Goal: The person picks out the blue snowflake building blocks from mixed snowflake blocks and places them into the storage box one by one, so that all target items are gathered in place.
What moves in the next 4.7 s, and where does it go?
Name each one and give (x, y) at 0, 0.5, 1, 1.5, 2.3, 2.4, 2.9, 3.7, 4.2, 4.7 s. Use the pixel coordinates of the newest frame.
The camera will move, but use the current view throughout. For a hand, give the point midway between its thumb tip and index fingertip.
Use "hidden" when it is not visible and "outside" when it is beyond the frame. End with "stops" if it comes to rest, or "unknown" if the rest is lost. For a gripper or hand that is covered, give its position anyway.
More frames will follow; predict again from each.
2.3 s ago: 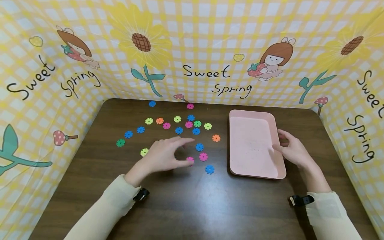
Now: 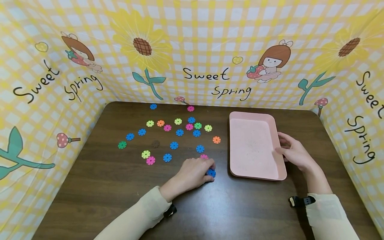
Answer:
blue snowflake block: (212, 173) (221, 167) (238, 155) (243, 155) (243, 157) stops
left hand: (207, 173) (216, 167) (232, 155) (238, 155) (238, 156) (238, 154) (219, 143) (195, 148) stops

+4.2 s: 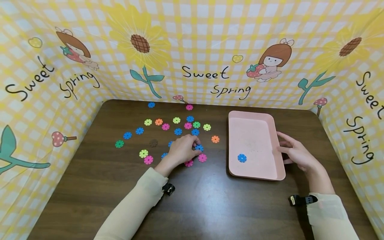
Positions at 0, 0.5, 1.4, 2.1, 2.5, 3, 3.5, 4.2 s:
blue snowflake block: (199, 148) (201, 148) (230, 141) (241, 146) stops
left hand: (195, 148) (196, 148) (223, 141) (236, 146) (236, 147) (234, 144) (210, 134) (190, 132)

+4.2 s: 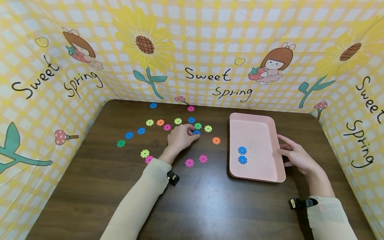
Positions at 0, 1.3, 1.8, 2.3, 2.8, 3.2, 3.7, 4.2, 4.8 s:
blue snowflake block: (197, 133) (197, 133) (204, 134) (224, 135) (240, 138) (241, 140) stops
left hand: (191, 132) (191, 133) (199, 134) (217, 135) (234, 138) (235, 139) (236, 141) (234, 137) (208, 127)

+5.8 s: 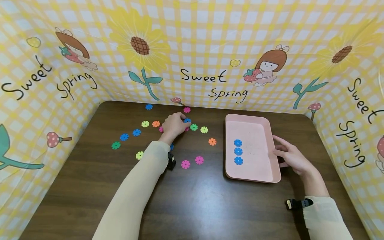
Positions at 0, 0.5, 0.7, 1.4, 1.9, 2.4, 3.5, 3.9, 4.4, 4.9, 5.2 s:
blue snowflake block: (188, 121) (188, 120) (189, 120) (196, 119) (221, 125) (233, 132) (236, 136) stops
left hand: (182, 121) (182, 120) (183, 120) (191, 118) (215, 125) (226, 131) (230, 134) (229, 132) (217, 130) (190, 128) (176, 129)

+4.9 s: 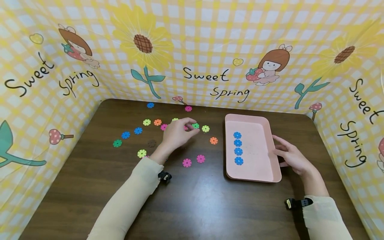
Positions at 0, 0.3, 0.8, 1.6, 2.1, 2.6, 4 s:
blue snowflake block: (177, 132) (177, 132) (177, 132) (178, 131) (182, 129) (195, 127) (238, 125)
left hand: (192, 126) (178, 127) (172, 130) (174, 131) (178, 129) (190, 127) (232, 124)

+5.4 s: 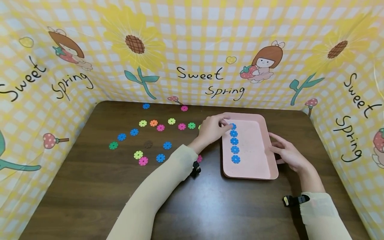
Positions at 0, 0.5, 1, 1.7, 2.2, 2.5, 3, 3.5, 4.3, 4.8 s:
blue snowflake block: (167, 145) (167, 145) (167, 145) (167, 145) (167, 145) (168, 145) (168, 145) (168, 145) (188, 141) (218, 146)
left hand: (224, 121) (210, 122) (182, 125) (161, 141) (162, 145) (163, 145) (163, 146) (163, 145) (183, 142) (212, 146)

